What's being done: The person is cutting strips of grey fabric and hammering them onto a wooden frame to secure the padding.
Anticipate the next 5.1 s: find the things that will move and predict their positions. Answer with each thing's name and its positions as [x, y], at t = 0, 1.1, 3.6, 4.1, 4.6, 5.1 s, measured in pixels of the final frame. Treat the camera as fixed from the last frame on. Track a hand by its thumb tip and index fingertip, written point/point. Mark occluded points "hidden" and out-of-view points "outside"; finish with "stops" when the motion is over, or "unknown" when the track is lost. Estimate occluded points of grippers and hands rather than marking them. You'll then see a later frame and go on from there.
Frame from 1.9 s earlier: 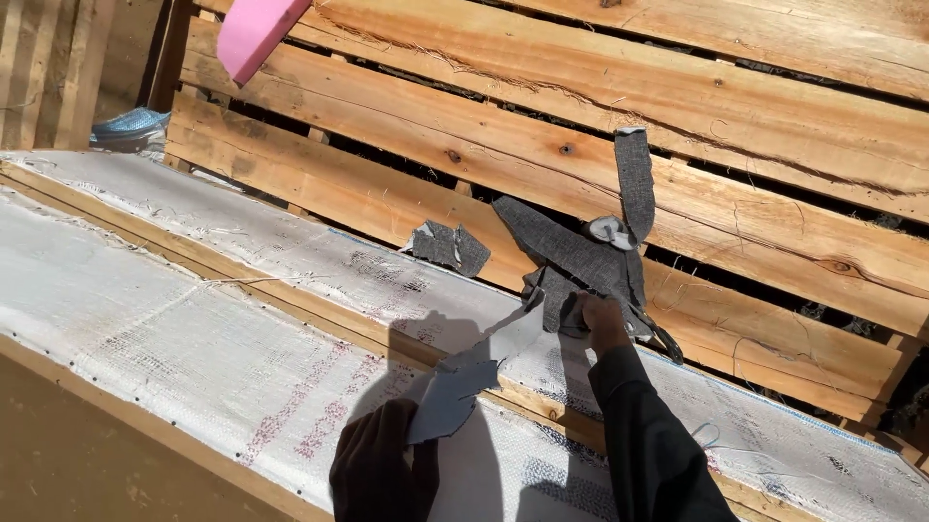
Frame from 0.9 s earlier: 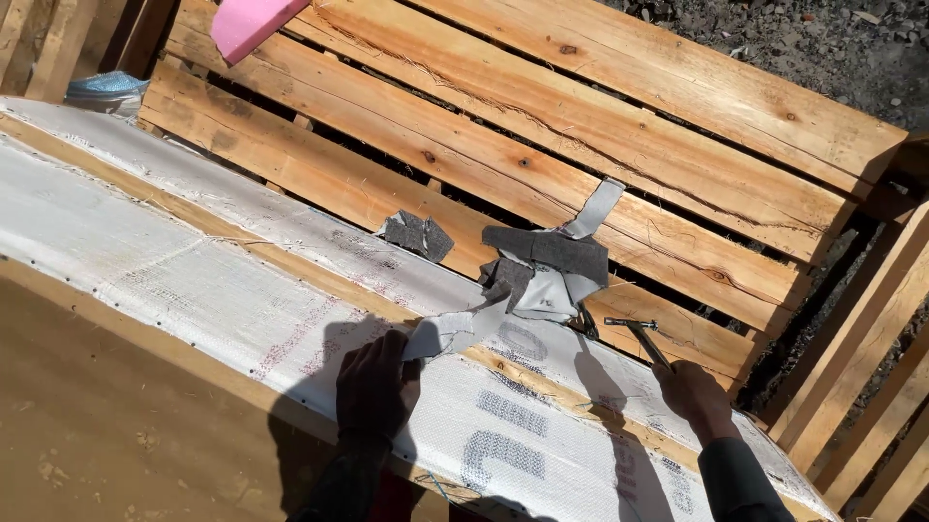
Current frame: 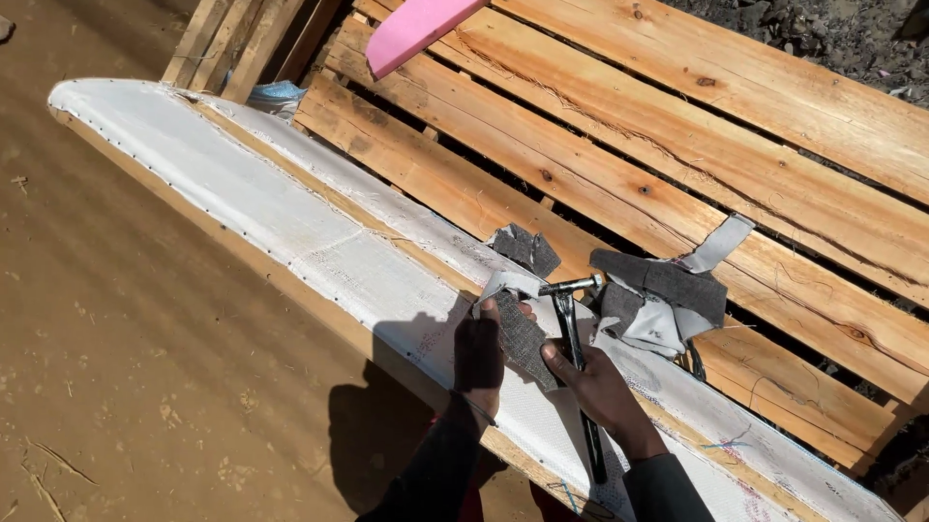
black metal hammer: [576, 355] [466, 218] [453, 284] [380, 201] [461, 224] [454, 231]
long grey fabric strip: [523, 336] [423, 232] [381, 280] [390, 302] [377, 297] [388, 290]
left hand: [492, 309]/[492, 319] [432, 219]/[433, 225] [396, 247]/[387, 234] [409, 265]/[396, 260] [405, 240]/[397, 243] [416, 254]/[415, 255]
right hand: [534, 338]/[541, 363] [429, 213]/[456, 197] [405, 307]/[399, 324] [356, 204]/[363, 211] [439, 225]/[468, 231] [425, 245]/[447, 244]

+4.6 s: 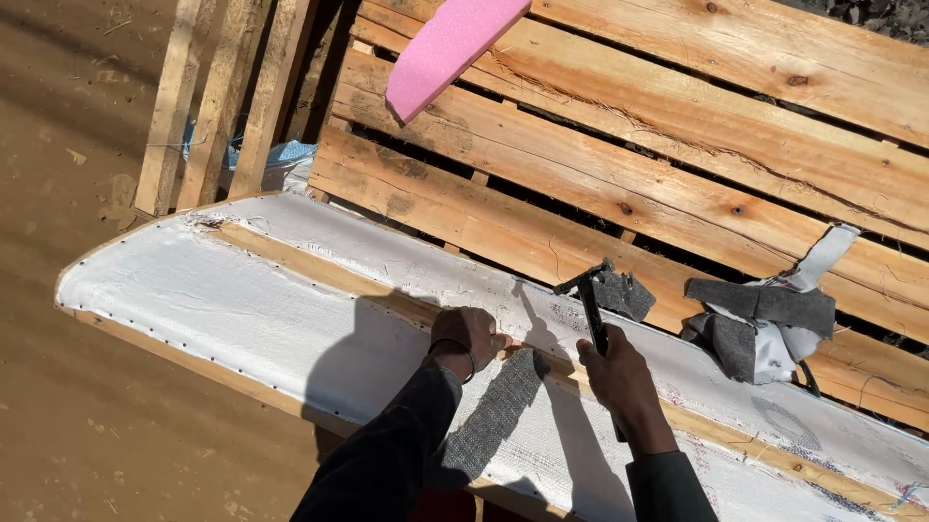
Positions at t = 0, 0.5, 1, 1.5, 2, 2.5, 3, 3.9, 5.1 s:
black metal hammer: [598, 331] [582, 332] [536, 294] [446, 271] [274, 301] [306, 259] [310, 256] [293, 227] hidden
long grey fabric strip: [496, 410] [508, 401] [489, 382] [420, 370] [220, 320] [275, 375] [276, 378] [280, 374] [271, 332]
left hand: [507, 336]/[494, 337] [527, 352]/[520, 347] [507, 322]/[497, 301] [412, 313]/[418, 301] [181, 274]/[195, 277] [292, 260]/[290, 257] [288, 263]/[282, 255] [293, 278]/[282, 264] [266, 258]/[275, 257]
right hand: [581, 343]/[600, 330] [559, 360]/[572, 345] [519, 319]/[522, 312] [430, 300]/[437, 293] [235, 338]/[263, 324] [281, 271]/[297, 287] [307, 283]/[327, 250] [293, 264]/[307, 220] unknown

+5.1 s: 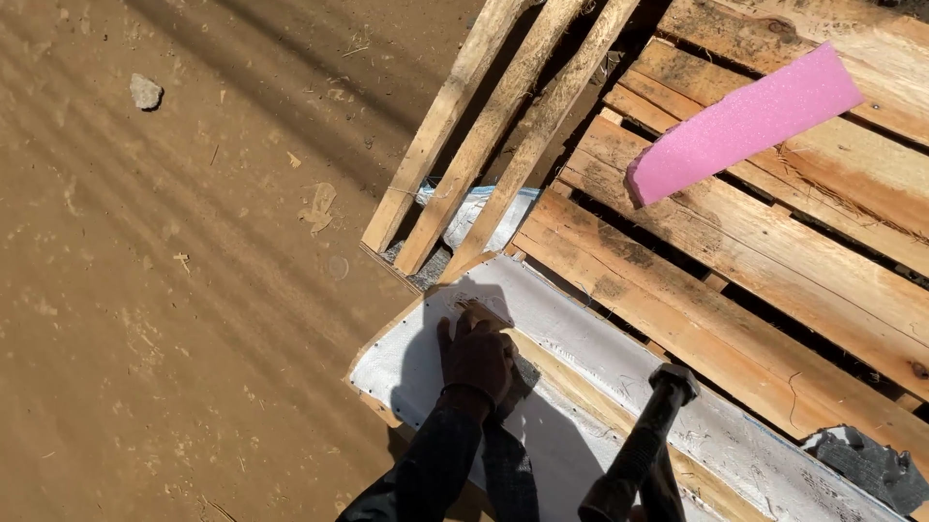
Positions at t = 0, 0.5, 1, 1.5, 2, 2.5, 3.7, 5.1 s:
black metal hammer: hidden [580, 366] [587, 383] [577, 379] [568, 375] [594, 394] [591, 384] [631, 506]
long grey fabric strip: [505, 442] [510, 460] [512, 460] [514, 439] [515, 449] [521, 450] [499, 415] [490, 420]
left hand: [509, 356]/[513, 354] [508, 362]/[508, 342] [509, 368]/[500, 337] [523, 386]/[492, 368] [516, 385]/[483, 371] [507, 371]/[498, 364] [487, 453]/[450, 480] [461, 442]/[456, 488]

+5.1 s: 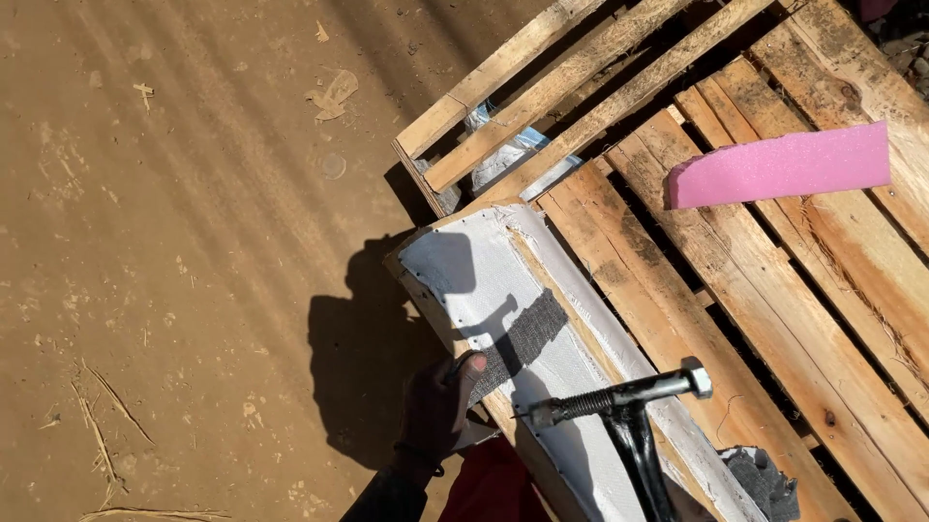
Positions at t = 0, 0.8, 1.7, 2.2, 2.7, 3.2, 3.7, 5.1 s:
black metal hammer: [639, 449] [540, 405] [838, 520] [583, 406] [596, 395] [605, 388] [596, 405] [731, 516]
long grey fabric strip: [515, 344] [523, 328] [534, 329] [539, 325] [529, 330] [539, 331] [530, 335] [484, 308]
left hand: [480, 356]/[460, 397] [487, 343]/[481, 324] [493, 333]/[485, 378] [491, 337]/[484, 371] [483, 338]/[466, 377] [496, 337]/[493, 371] [487, 344]/[492, 351] [532, 358]/[506, 370]
right hand: [632, 499]/[631, 440] [565, 452]/[564, 391] [569, 477]/[585, 391] [588, 465]/[604, 386] unknown

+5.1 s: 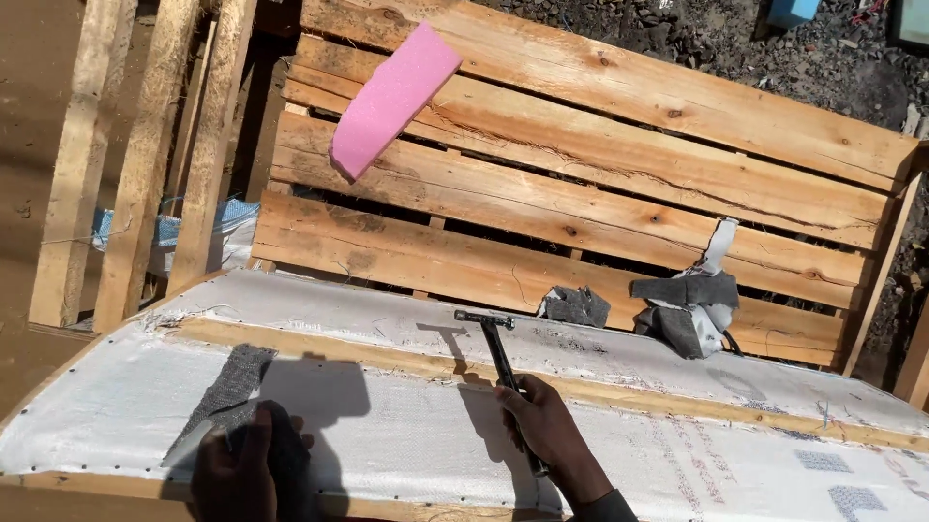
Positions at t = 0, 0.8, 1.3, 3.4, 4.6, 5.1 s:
black metal hammer: [505, 374] [593, 381] [698, 357] [452, 291] [437, 311] [437, 311]
bunch of grey fabric offcuts: [688, 304] [688, 304] [688, 304] [635, 303] [525, 282] [525, 282]
black-handled scissors: [730, 344] [730, 344] [730, 344] [696, 285] [388, 437] [291, 510]
left hand: [263, 410]/[258, 436] [538, 359]/[535, 336] [707, 343]/[692, 340] [457, 303]/[448, 305] [372, 380]/[404, 378] [266, 504]/[305, 440]
right hand: [497, 389]/[501, 400] [587, 411]/[583, 408] [753, 354]/[741, 370] [660, 317]/[671, 307] [445, 463]/[438, 413] outside/[357, 487]

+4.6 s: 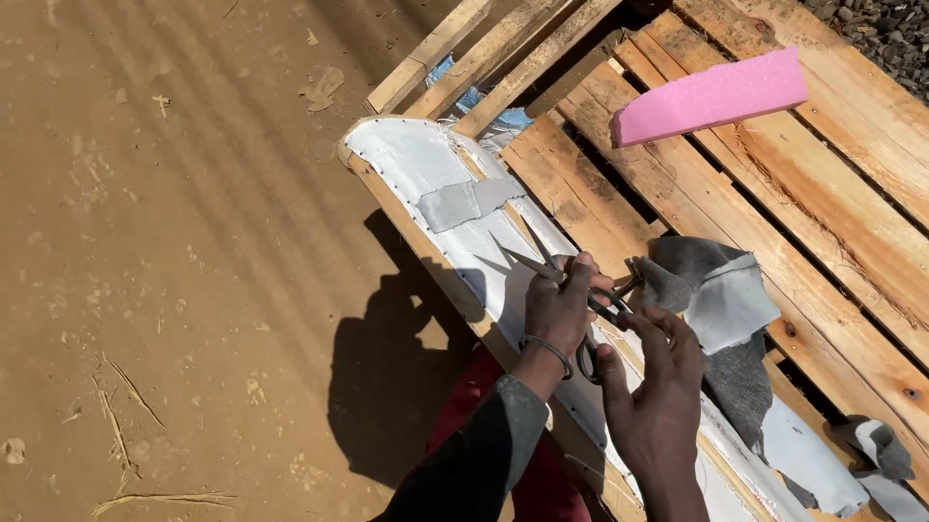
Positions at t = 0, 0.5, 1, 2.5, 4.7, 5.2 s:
black metal hammer: [633, 278] [633, 278] [633, 278] [633, 278] [701, 293] hidden
short grey fabric strip: hidden hidden hidden [511, 137] [593, 343] [592, 337]
black-handled scissors: [578, 294] [495, 286] [522, 313] [539, 296] hidden [738, 333]
left hand: [586, 255]/[601, 279] [488, 256]/[508, 259] [477, 221]/[456, 199] [511, 136]/[500, 138] [561, 320]/[544, 317] [562, 315]/[561, 295]
right hand: [604, 349]/[619, 316] [493, 341]/[510, 322] [517, 357]/[546, 333] [505, 316]/[533, 329] [689, 306]/[699, 292] unknown

